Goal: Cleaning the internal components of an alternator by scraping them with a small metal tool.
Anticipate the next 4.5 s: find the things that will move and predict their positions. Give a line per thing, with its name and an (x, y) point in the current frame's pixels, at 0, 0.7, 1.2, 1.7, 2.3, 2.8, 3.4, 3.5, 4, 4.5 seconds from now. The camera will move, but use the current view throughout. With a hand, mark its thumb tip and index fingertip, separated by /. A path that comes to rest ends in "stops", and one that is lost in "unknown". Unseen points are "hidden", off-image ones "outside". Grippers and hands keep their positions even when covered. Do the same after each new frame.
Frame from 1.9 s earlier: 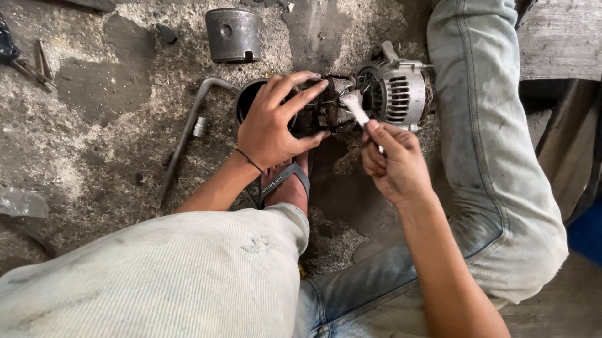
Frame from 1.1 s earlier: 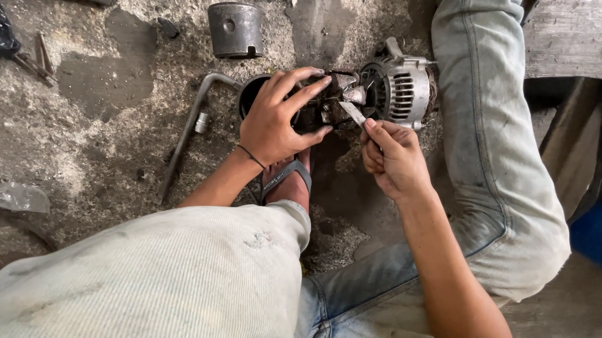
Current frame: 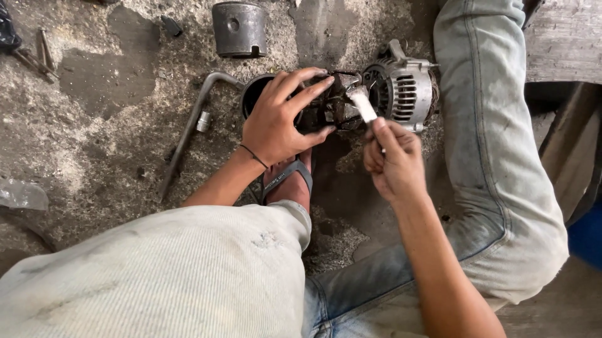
flat metal cutter blade: (368, 113) (360, 117) (381, 111) (364, 119) (372, 119) (393, 111) (384, 115) (383, 113) (403, 111) (386, 118)
left hand: (329, 127)/(334, 79) (330, 127)/(335, 81) (332, 127)/(333, 76) (332, 128)/(333, 78) (332, 127)/(333, 78) (332, 129)/(333, 79) (331, 130)/(337, 80) (331, 129)/(336, 82) (334, 133)/(343, 93) (335, 135)/(347, 98)
right hand: (383, 120)/(371, 135) (374, 120)/(363, 138) (382, 122)/(373, 129) (362, 126)/(363, 114) (375, 121)/(376, 110) (398, 121)/(397, 115) (386, 121)/(389, 119) (385, 118)/(386, 115) (407, 119)/(400, 119) (393, 126)/(392, 122)

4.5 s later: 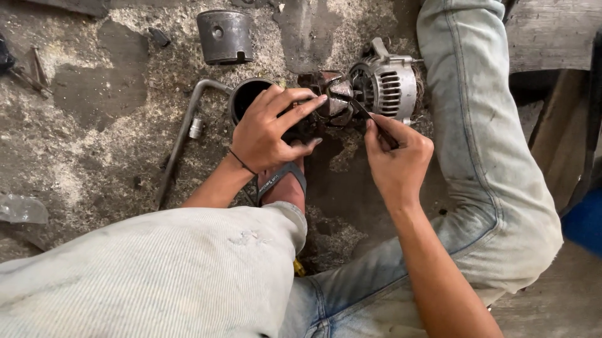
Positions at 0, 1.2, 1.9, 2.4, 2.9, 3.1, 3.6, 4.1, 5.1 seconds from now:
flat metal cutter blade: (368, 116) (375, 113) (351, 112) (352, 114) (368, 104) (363, 114) (386, 92) (364, 80) (351, 86)
left hand: (319, 136)/(326, 99) (317, 121)/(321, 93) (316, 103)/(315, 98) (319, 95)/(319, 95) (317, 90)/(318, 86) (316, 90)/(314, 87) stops
right hand: (375, 124)/(374, 119) (384, 126)/(378, 120) (355, 124)/(348, 124) (352, 124)/(343, 132) (372, 116)/(360, 125) (366, 126)/(359, 132) (388, 112)/(391, 97) (358, 97)/(365, 91) (352, 98)/(349, 91)

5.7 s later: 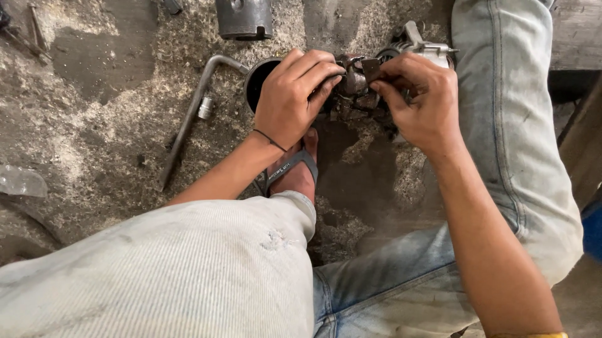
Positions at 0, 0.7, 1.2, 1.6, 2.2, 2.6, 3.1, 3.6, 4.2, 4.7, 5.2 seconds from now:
flat metal cutter blade: (371, 69) (367, 70) (422, 56) (471, 53) (409, 77) (390, 78) (378, 79) (392, 69) (402, 60) (419, 61) (406, 78)
left hand: (340, 78)/(340, 74) (340, 78)/(339, 75) (340, 77)/(340, 72) (338, 79)/(340, 74) (339, 80)/(340, 73) (342, 81)/(341, 74) (339, 82)/(341, 73) (339, 81)/(341, 75) (340, 82)/(340, 73) (348, 117)/(344, 75) (337, 121)/(344, 81)
right hand: (375, 86)/(376, 77) (372, 87)/(376, 79) (410, 78)/(414, 67) (469, 84)/(460, 85) (385, 91)/(392, 79) (370, 94)/(372, 90) (366, 95)/(364, 88) (384, 84)/(383, 78) (391, 82)/(398, 68) (409, 80)/(411, 69) (407, 92)/(406, 91)

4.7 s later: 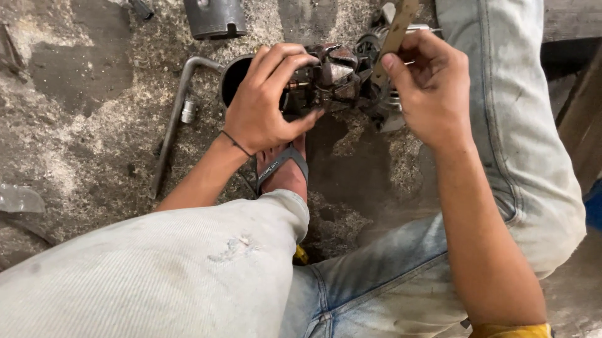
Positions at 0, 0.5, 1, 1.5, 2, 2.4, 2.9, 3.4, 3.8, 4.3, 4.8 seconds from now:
flat metal cutter blade: (393, 39) (384, 59) (367, 117) (354, 129) (353, 127) (350, 126) (350, 124) (348, 122) (345, 120) stops
left hand: (325, 107)/(315, 63) (316, 112)/(315, 70) (312, 117)/(320, 82) (321, 92)/(323, 86) (320, 90)/(322, 88) (319, 90)/(322, 87) (322, 88)/(322, 87) (321, 85)/(321, 84) (321, 87)/(320, 86) (317, 91)/(318, 84) (318, 92)/(319, 85)
right hand: (386, 62)/(385, 49) (386, 74)/(384, 73) (366, 128)/(363, 131) (356, 136)/(346, 137) (353, 133)/(344, 136) (351, 131)/(342, 135) (350, 130)/(342, 133) (348, 129)/(339, 133) (346, 126)/(337, 130) stops

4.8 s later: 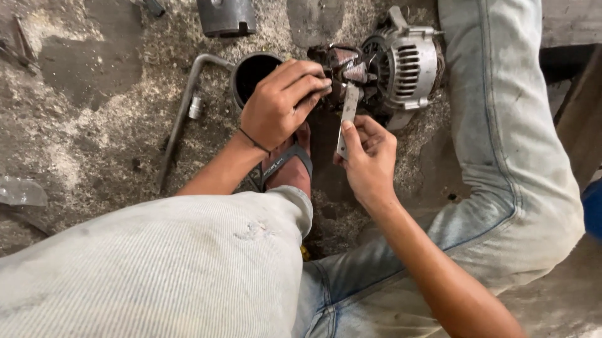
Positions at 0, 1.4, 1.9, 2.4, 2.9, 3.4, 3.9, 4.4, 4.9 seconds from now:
flat metal cutter blade: (347, 118) (352, 117) (354, 115) (350, 108) (348, 106) (338, 103) (366, 114) (343, 117) (343, 111)
left hand: (326, 91)/(328, 85) (322, 94)/(325, 85) (322, 95)/(324, 88) (324, 95)/(326, 86) (322, 93)/(324, 85) (321, 95)/(324, 85) (320, 85)/(327, 77) (344, 101)/(328, 92) (301, 82)/(304, 81)
right hand: (346, 125)/(341, 132) (351, 126)/(346, 130) (353, 124)/(353, 131) (350, 117)/(346, 123) (346, 113)/(342, 118) (337, 110)/(333, 115) (368, 121)/(359, 129) (345, 126)/(342, 131) (346, 124)/(345, 129)

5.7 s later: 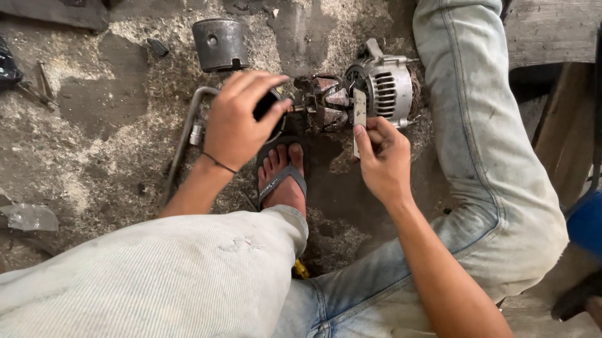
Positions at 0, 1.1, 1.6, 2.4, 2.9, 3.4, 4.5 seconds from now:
flat metal cutter blade: (359, 121) (351, 117) (351, 119) (343, 115) (340, 115) (355, 118) (365, 126)
left hand: (289, 100)/(288, 80) (313, 105)/(310, 87) (312, 106)/(309, 88) (315, 112)/(310, 93) (315, 110)/(311, 91) (315, 111)/(311, 94) (316, 121)/(314, 111)
right hand: (359, 129)/(355, 132) (355, 123)/(349, 130) (354, 125)/(347, 133) (343, 120)/(338, 126) (345, 118)/(336, 127) (357, 121)/(350, 127) (371, 130)/(367, 140)

